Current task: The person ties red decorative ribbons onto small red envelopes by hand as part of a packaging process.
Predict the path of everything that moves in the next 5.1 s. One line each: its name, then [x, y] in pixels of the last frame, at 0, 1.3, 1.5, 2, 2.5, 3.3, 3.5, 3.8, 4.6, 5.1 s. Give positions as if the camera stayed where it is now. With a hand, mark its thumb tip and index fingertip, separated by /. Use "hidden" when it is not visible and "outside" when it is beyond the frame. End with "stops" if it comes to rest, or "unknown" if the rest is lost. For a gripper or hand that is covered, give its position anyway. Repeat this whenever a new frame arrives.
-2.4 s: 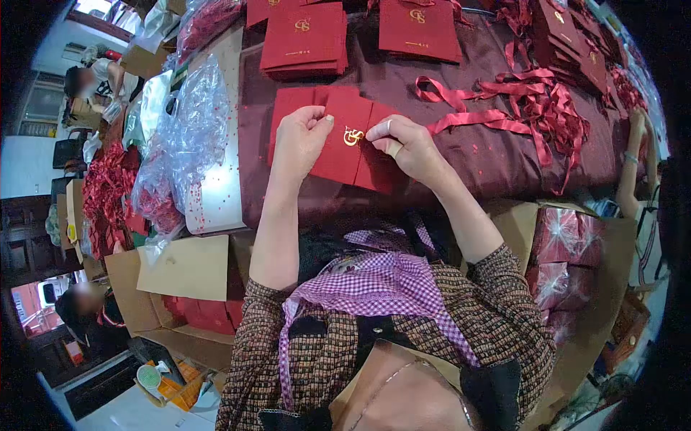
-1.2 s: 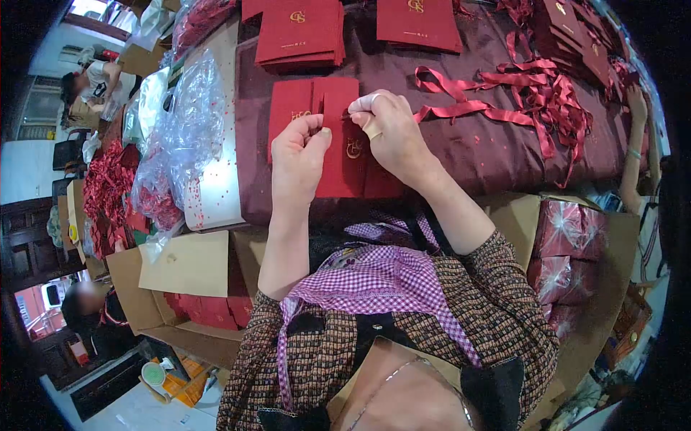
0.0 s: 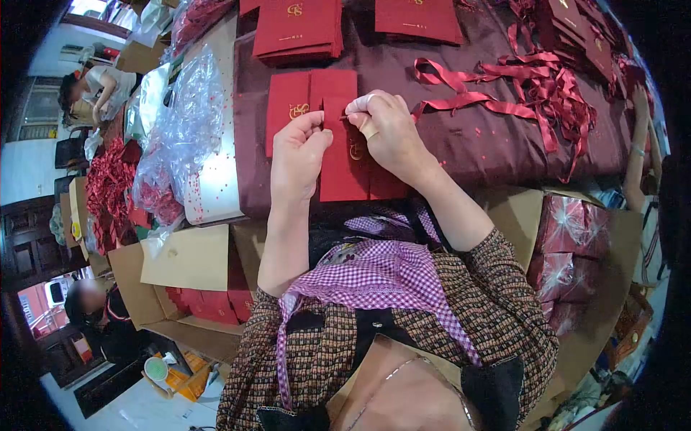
red paper gift bag with gold logo: [360, 157] [370, 166] [374, 165] [387, 166] [367, 156] [356, 134] [358, 122] [361, 124] [361, 114] [363, 109]
red satin ribbon: [448, 103] [451, 114] [453, 114] [406, 140] [393, 124] [392, 97] [397, 98] [380, 88] [352, 92] [353, 92]
left hand: [331, 132]/[333, 111] [338, 136]/[340, 117] [338, 131]/[341, 113] [350, 135]/[352, 129] [292, 123]/[285, 113] [313, 131]/[306, 132] [315, 123]/[310, 125] [315, 126]/[312, 121] [321, 136]/[322, 120] [326, 146]/[328, 123]
right hand: [352, 118]/[354, 113] [359, 126]/[359, 112] [361, 126]/[363, 112] [372, 113]/[357, 106] [386, 100]/[382, 96] [449, 115]/[447, 101] [477, 127]/[460, 106] [438, 133]/[431, 118] [350, 143]/[354, 139] [355, 145]/[359, 139]

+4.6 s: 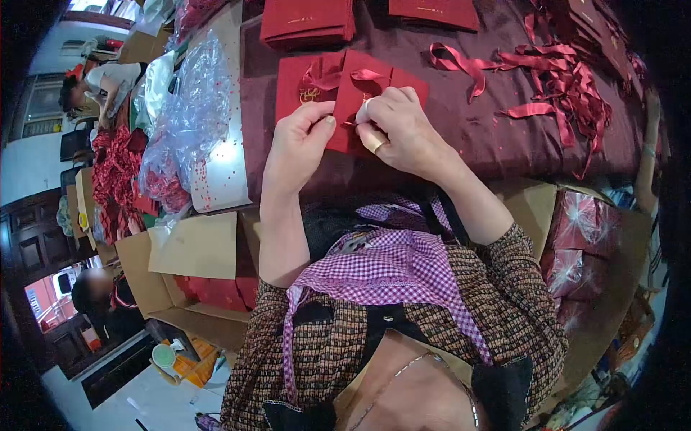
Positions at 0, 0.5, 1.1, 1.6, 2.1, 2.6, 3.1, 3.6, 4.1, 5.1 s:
red paper gift bag with gold logo: [376, 99] [379, 94] [367, 89] [364, 92] [367, 89] [371, 88] [374, 96] [374, 99] [378, 83] [357, 103]
red satin ribbon: [367, 77] [368, 76] [354, 70] [352, 70] [356, 69] [360, 68] [358, 76] [358, 79] [366, 69] [342, 78]
left hand: [333, 122]/[335, 105] [339, 133]/[341, 108] [332, 124]/[329, 111] [338, 120]/[338, 102] [337, 125]/[335, 107] [336, 121]/[334, 110] [342, 125]/[342, 108] [351, 129]/[347, 108] [349, 128]/[346, 108] [343, 129]/[345, 113]

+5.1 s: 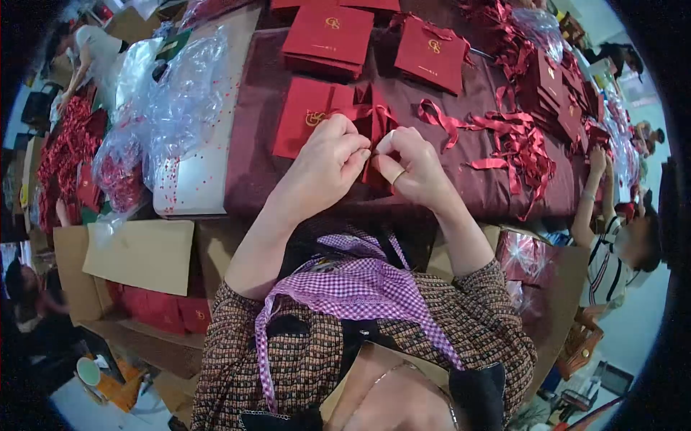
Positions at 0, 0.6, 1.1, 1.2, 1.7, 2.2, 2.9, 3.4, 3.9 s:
red paper gift bag with gold logo: [376, 135] [381, 182] [393, 212] [396, 218] [384, 217] [376, 152] [375, 159] [374, 167] [377, 175]
red satin ribbon: [369, 111] [389, 187] [342, 158] [347, 152] [356, 156] [320, 106] [333, 109] [340, 111] [345, 118]
red satin ribbon: [442, 119] [442, 119] [442, 119] [442, 119] [442, 119] [444, 122] [432, 127] [439, 131] [437, 136]
left hand: [362, 154]/[365, 141] [353, 169]/[355, 165] [296, 120]/[304, 120] [298, 114]/[311, 123] [362, 177]/[367, 147] [333, 124]/[333, 111] [349, 135]/[351, 122] [352, 136]/[356, 125] [351, 143]/[351, 130]
right hand: [380, 160]/[385, 156] [375, 169]/[365, 132] [411, 205]/[415, 197] [413, 192]/[417, 187] [409, 177]/[401, 181] [460, 152]/[454, 139] [388, 145]/[392, 132] [379, 137]/[385, 130] [377, 140]/[383, 134]

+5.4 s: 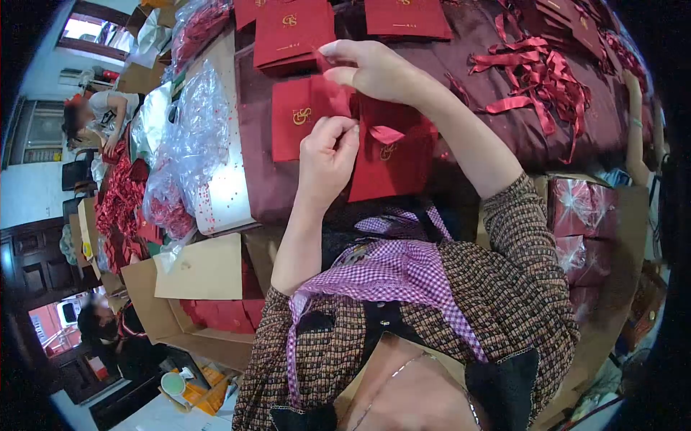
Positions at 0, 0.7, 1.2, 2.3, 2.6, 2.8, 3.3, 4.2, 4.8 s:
red paper gift bag with gold logo: [392, 153] [382, 170] [378, 162] [365, 126] [362, 117] [363, 113] [366, 111] stops
red satin ribbon: [335, 92] [342, 110] [335, 145] [304, 102] [300, 102] [302, 101] [304, 99] stops
red satin ribbon: [387, 134] [379, 133] [396, 130] [386, 104] [376, 90] [368, 82] [352, 90] [355, 96] [355, 97]
left hand: [354, 132]/[353, 130] [342, 132]/[342, 132] [274, 118]/[272, 111] [322, 126]/[319, 127] [319, 125]/[319, 123] [325, 132]/[326, 120] [328, 136]/[328, 122] [333, 136]/[333, 119] [337, 138]/[337, 124]
right hand: [329, 77]/[321, 60] [365, 122]/[355, 114] [383, 110]/[375, 105] [455, 129]/[446, 116] [443, 137]/[433, 122] [410, 133]/[407, 120] [359, 142]/[358, 136] stops

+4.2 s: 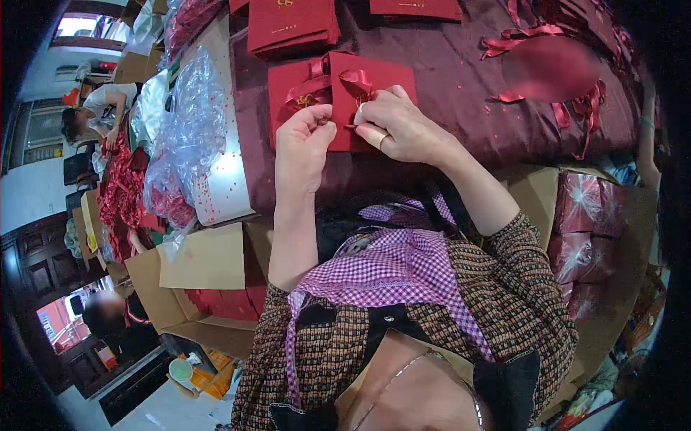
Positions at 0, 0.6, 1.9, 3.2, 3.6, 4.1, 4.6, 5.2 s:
red paper gift bag with gold logo: [373, 99] [373, 100] [396, 157] [409, 173] [406, 151] [409, 28] outside outside
red paper gift bag with gold logo: [290, 89] [290, 89] [290, 89] [290, 89] [290, 89] [290, 89] [290, 89] [320, 101]
red satin ribbon: [304, 88] [304, 90] [339, 95] [373, 111] [348, 88] [365, 33] outside outside
red satin ribbon: [357, 82] [357, 83] [357, 120] [413, 139] [387, 102] [419, 8] outside outside
left hand: [334, 124]/[334, 106] [339, 127]/[338, 111] [351, 146]/[353, 142] [375, 147]/[382, 141] [355, 114]/[367, 109] [321, 85]/[350, 84] [259, 115]/[262, 109] [294, 107]/[271, 101]
right hand: [363, 133]/[365, 128] [361, 131]/[365, 127] [385, 131]/[381, 124] [379, 98]/[378, 91] [413, 51]/[402, 29] [477, 65]/[440, 36] [416, 20]/outside [485, 52]/[484, 49]

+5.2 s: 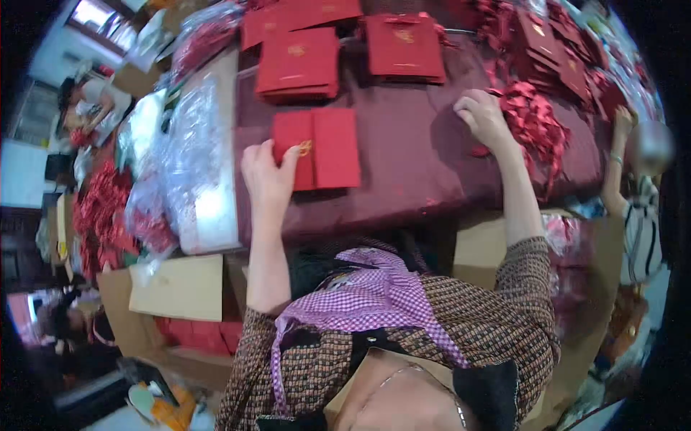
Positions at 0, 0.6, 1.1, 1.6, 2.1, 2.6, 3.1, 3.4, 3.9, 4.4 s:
red paper gift bag with gold logo: [316, 149] [321, 154] [334, 166] [338, 178] [343, 185] [352, 185] [362, 183] [373, 199] [360, 193] [359, 174]
red satin ribbon: hidden [487, 102] [445, 126] [420, 133] [422, 135] [426, 134] [433, 135] [390, 168] [376, 157] [379, 155]
left hand: [293, 152]/[272, 142] [290, 147]/[281, 148] [300, 155]/[291, 145] [305, 155]/[300, 147] [313, 154]/[308, 144] [323, 159]/[317, 147] [324, 166]/[325, 156] [330, 164]/[332, 157] [281, 149]/[280, 139] [316, 168]/[311, 167]
right hand: [462, 112]/[462, 110] [467, 117]/[468, 110] [354, 124]/[353, 113] [322, 147]/[325, 138] [328, 147]/[326, 142] [341, 146]/[341, 138] [350, 161]/[349, 149] [357, 145]/[346, 141] [376, 139]/[371, 136] [388, 124]/[374, 112]

